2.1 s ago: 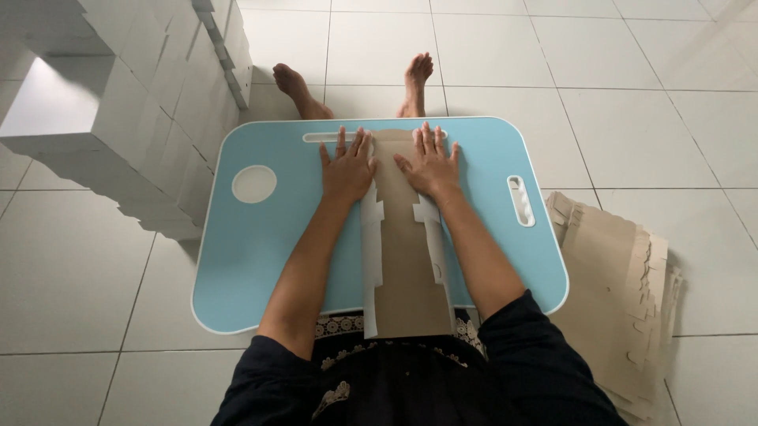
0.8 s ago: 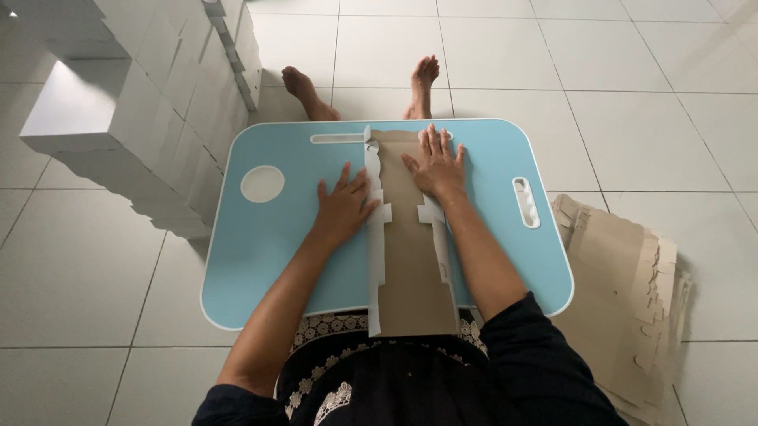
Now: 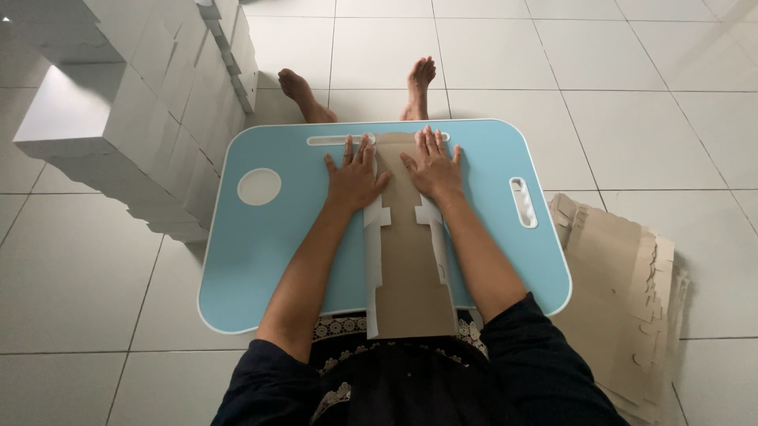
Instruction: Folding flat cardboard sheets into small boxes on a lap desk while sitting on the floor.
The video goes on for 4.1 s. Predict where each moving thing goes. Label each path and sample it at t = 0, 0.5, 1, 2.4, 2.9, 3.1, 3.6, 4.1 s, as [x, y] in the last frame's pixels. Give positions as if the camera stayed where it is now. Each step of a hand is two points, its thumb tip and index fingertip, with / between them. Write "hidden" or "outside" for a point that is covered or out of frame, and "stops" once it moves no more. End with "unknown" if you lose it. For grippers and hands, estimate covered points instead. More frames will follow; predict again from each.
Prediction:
white and brown cardboard box: [409, 232] [407, 232] [409, 232] [397, 205] [397, 205] [396, 205] [397, 204] [392, 208]
left hand: [392, 174]/[371, 146] [389, 172]/[368, 138] [390, 171]/[368, 141] [366, 221]/[365, 198] [373, 254]/[365, 230] [380, 258]/[366, 229] [379, 255]/[365, 227] [401, 298]/[385, 258]
right hand: [401, 151]/[420, 133] [428, 147]/[430, 129] [419, 151]/[430, 131] [423, 187]/[421, 167] [423, 186]/[421, 167] [424, 185]/[422, 171] [458, 264]/[433, 245] [423, 313]/[433, 273]

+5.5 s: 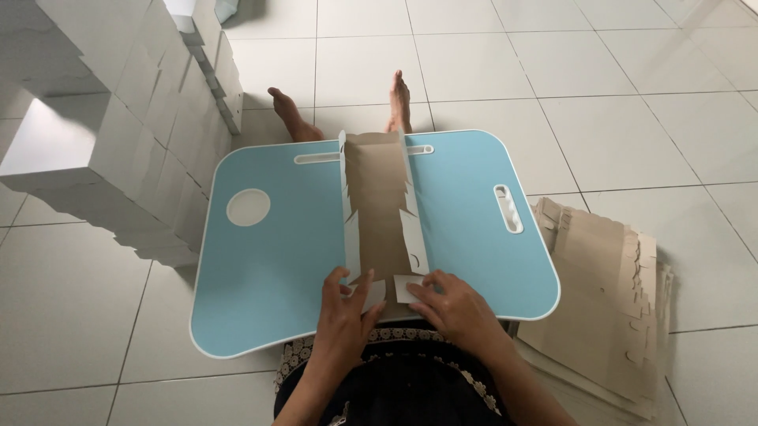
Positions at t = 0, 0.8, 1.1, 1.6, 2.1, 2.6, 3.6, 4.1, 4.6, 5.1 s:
white and brown cardboard box: [380, 215] [381, 215] [381, 211] [382, 212] [377, 210] [374, 205] [372, 208] [378, 206] [398, 211] [407, 209]
left hand: [379, 306]/[371, 273] [330, 266]/[320, 235] [332, 251]/[327, 229] [340, 254]/[344, 253] [421, 278]/[415, 264] [399, 269]/[399, 253] [401, 268]/[401, 253] [391, 267]/[404, 244] [375, 262]/[376, 235] [377, 270]/[372, 245]
right hand: [414, 305]/[410, 287] [430, 254]/[449, 283] [430, 247]/[443, 272] [429, 244]/[436, 259] [419, 251]/[425, 258] [418, 259]/[414, 248] [408, 258]/[413, 247] [432, 245]/[423, 242] [433, 264]/[433, 243] [398, 284]/[395, 257]

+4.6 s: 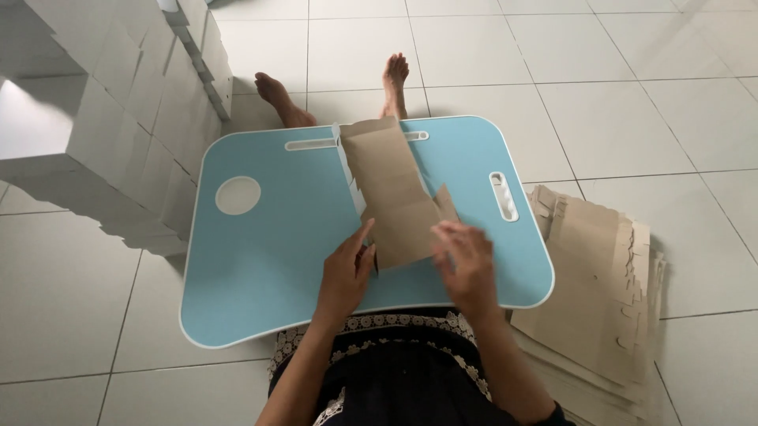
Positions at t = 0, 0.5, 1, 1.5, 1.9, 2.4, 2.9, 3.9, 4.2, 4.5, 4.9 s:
white and brown cardboard box: [394, 195] [404, 194] [403, 195] [402, 195] [395, 190] [385, 178] [388, 178] [378, 157] [385, 153] [397, 152] [392, 150]
left hand: [371, 247]/[372, 220] [373, 255]/[368, 231] [380, 252]/[372, 229] [383, 250]/[372, 227] [370, 241]/[358, 214] [382, 157]/[382, 154] [407, 147]/[414, 143] [410, 165]/[418, 154] [423, 167]/[425, 162] [393, 154]/[400, 142] [357, 167]/[348, 148]
right hand: [430, 249]/[430, 228] [394, 269]/[392, 242] [405, 259]/[400, 243] [405, 257]/[398, 243] [379, 257]/[376, 251] [408, 176]/[426, 196] [435, 162]/[435, 182] [428, 160]/[425, 170] [425, 161]/[427, 166] stops

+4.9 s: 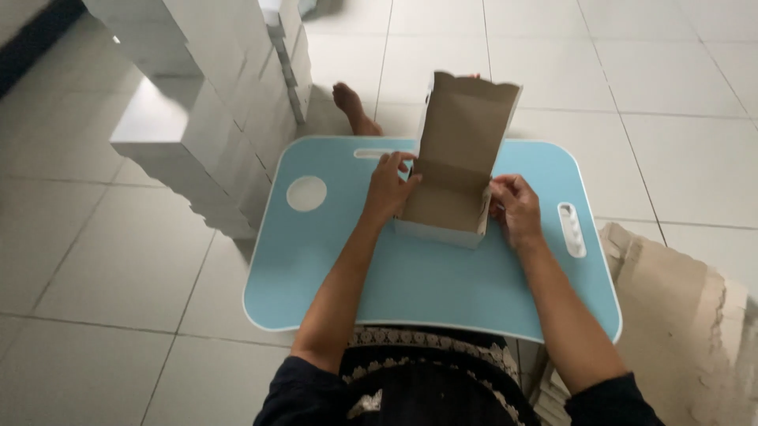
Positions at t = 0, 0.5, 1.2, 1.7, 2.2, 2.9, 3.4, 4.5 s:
white and brown cardboard box: [456, 166] [457, 165] [456, 162] [462, 163] [467, 155] [461, 155] [461, 157] [453, 163]
right hand: [491, 183]/[494, 182] [502, 174]/[503, 175] [414, 180]/[412, 175] [423, 179]/[417, 176] [429, 179]/[426, 169] [426, 182]/[423, 174] [421, 182]/[416, 179] [418, 177]/[415, 159]

